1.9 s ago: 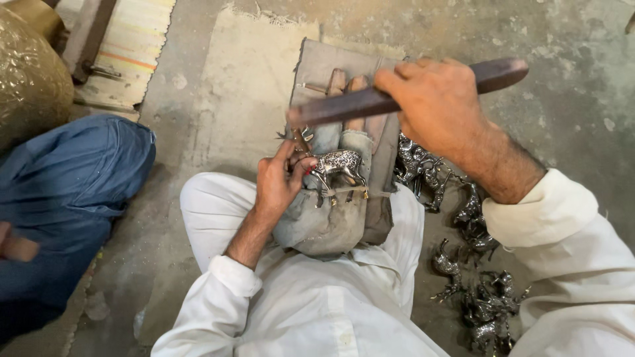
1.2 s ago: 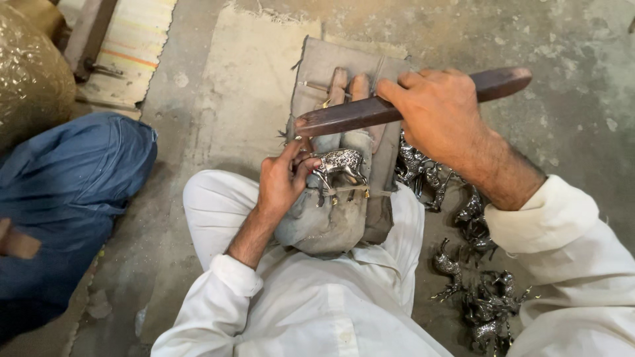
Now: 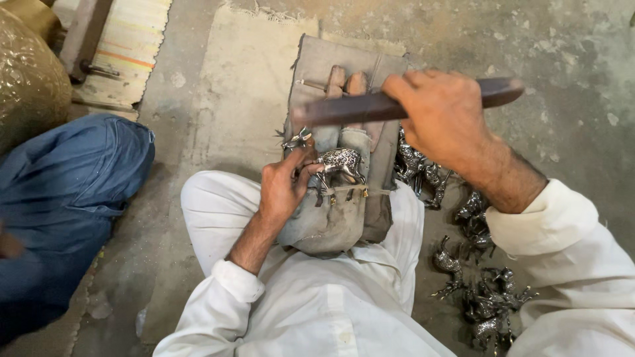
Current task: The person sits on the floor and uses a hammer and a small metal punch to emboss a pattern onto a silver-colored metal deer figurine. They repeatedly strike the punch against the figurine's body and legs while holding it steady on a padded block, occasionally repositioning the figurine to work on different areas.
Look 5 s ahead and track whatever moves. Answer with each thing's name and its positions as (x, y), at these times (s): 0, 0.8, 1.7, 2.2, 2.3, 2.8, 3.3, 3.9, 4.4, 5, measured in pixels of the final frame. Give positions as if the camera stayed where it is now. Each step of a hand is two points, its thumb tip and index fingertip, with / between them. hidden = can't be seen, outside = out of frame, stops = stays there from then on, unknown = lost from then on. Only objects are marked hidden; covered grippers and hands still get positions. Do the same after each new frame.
dark wooden hammer stick: (407, 103) (413, 107) (407, 98) (411, 100) (425, 105) (415, 121) (425, 122) (428, 118) (426, 121) (410, 112)
small metal punch: (310, 147) (315, 145) (322, 142) (325, 143) (323, 142) (312, 140) (324, 145) (324, 143) (322, 144) (318, 143)
left hand: (318, 165)/(311, 145) (322, 163)/(311, 149) (327, 165)/(320, 150) (329, 166)/(322, 152) (329, 167)/(321, 153) (321, 161)/(312, 148) stops
right hand: (407, 115)/(392, 92) (409, 113)/(397, 91) (414, 112)/(404, 87) (413, 114)/(408, 86) (418, 120)/(407, 93) (410, 136)/(405, 114) (419, 136)/(413, 111) (424, 132)/(421, 107) (422, 134)/(416, 109) (417, 134)/(413, 111)

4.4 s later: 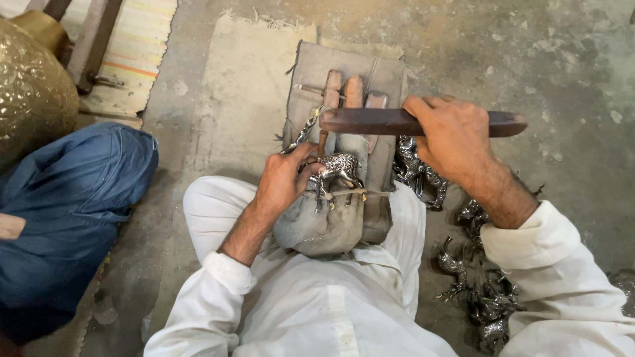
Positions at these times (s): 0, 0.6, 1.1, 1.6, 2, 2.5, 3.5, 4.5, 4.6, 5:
dark wooden hammer stick: (424, 122) (408, 113) (411, 115) (404, 115) (378, 98) (418, 141) (462, 147) (456, 153) (448, 143) (451, 154)
small metal punch: (321, 147) (318, 146) (313, 145) (298, 140) (294, 145) (344, 150) (349, 154) (345, 156) (345, 155) (339, 160)
left hand: (321, 165)/(318, 148) (319, 166)/(315, 150) (313, 163)/(311, 145) (311, 160)/(303, 147) (310, 159)/(301, 149) (350, 165)/(342, 149) (340, 166)/(340, 155) (333, 167)/(337, 154) stops
right hand: (420, 134)/(414, 110) (415, 135)/(410, 112) (414, 133)/(409, 107) (403, 127)/(397, 102) (383, 117)/(375, 91) (417, 157)/(415, 133) (452, 156)/(447, 135) (448, 160)/(446, 142) (445, 157)/(447, 138) (444, 161)/(440, 144)

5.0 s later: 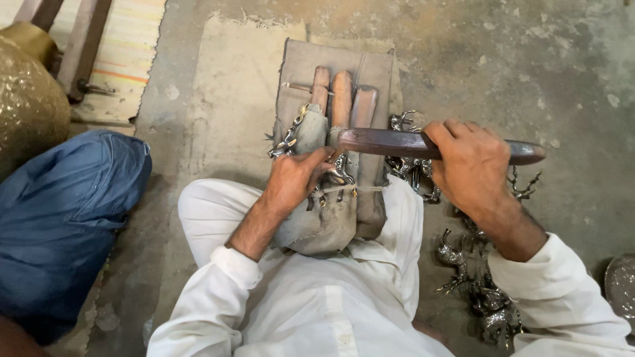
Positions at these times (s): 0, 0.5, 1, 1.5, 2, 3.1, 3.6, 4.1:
dark wooden hammer stick: (440, 146) (439, 147) (432, 145) (429, 144) (422, 133) (416, 295) hidden hidden
small metal punch: (332, 157) (329, 158) (325, 160) (323, 159) (323, 149) (294, 190) (295, 189) hidden
silver deer figurine: (329, 169) (330, 168) (330, 168) (330, 167) (328, 166) (317, 168) (321, 163) (324, 193)
left hand: (325, 167)/(330, 151) (311, 171)/(328, 151) (308, 169)/(324, 153) (316, 170)/(322, 153) (321, 166)/(319, 150) (316, 217)/(303, 184) (311, 203)/(297, 185) (291, 201)/(299, 182)
right hand: (436, 153)/(432, 136) (435, 154)/(430, 136) (431, 152)/(424, 135) (431, 154)/(420, 131) (417, 142)/(414, 120) (415, 215)/(419, 205) (321, 180)/(334, 149) (329, 203)/(345, 184)

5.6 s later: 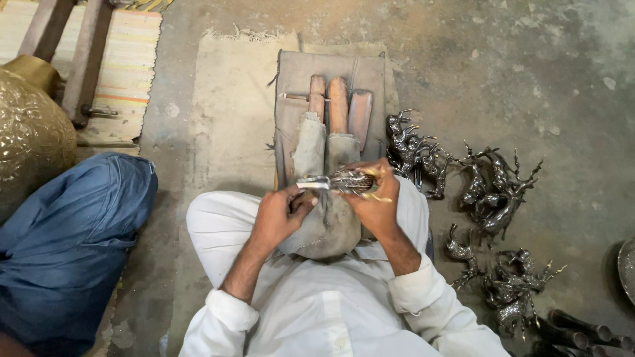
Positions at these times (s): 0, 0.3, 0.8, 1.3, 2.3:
small metal punch: hidden (296, 194) (300, 208) (305, 221) (338, 212)
silver deer figurine: (343, 182) (345, 167) (349, 154) (373, 147) (360, 160)
thin gray cloth strap: hidden (317, 188) (321, 183) (329, 196) (281, 194)
left hand: (311, 202)/(306, 191) (313, 195)/(308, 188) (314, 188)/(303, 198) (314, 216)/(308, 205) (341, 196)/(339, 184)
right hand: (336, 188)/(359, 172) (335, 178)/(362, 157) (338, 165)/(359, 147) (360, 160)/(385, 144) (344, 166)/(379, 154)

